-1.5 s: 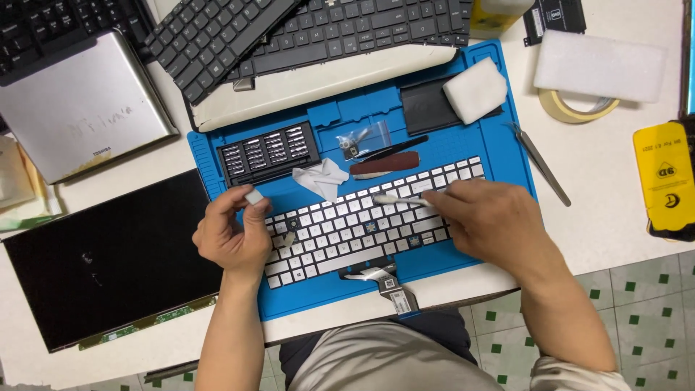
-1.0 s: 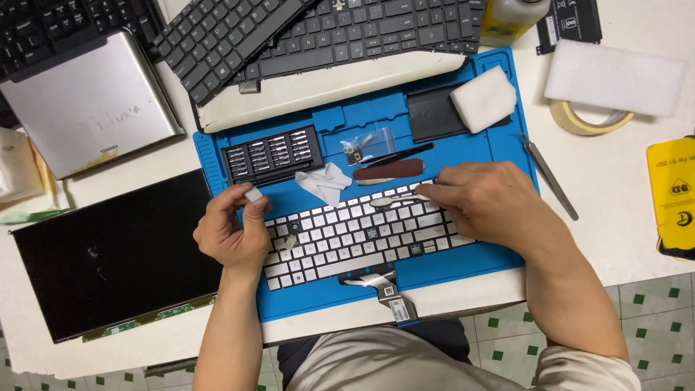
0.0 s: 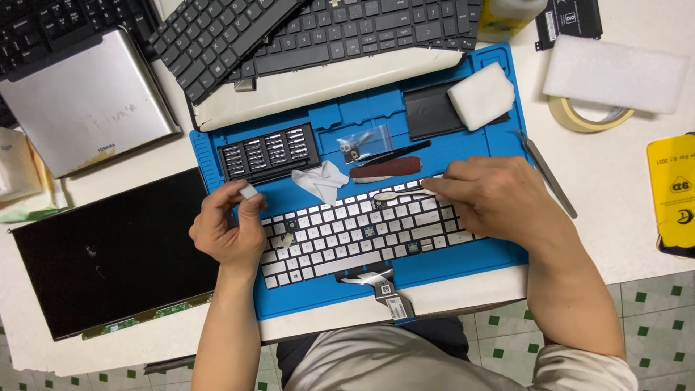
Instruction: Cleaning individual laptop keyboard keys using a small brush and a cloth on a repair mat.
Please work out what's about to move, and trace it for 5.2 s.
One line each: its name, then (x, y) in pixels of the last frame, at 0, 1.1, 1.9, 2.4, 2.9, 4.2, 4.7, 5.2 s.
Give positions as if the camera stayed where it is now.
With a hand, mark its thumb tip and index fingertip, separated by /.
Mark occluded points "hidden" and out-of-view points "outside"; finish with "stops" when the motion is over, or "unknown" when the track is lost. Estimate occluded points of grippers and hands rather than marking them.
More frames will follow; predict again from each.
right hand: (440, 187)/(432, 190) (450, 182)/(441, 184) (475, 183)/(443, 179) (444, 191)/(434, 193) (449, 195)/(438, 202) (448, 186)/(437, 189) (444, 191)/(435, 196) (443, 194)/(432, 198)

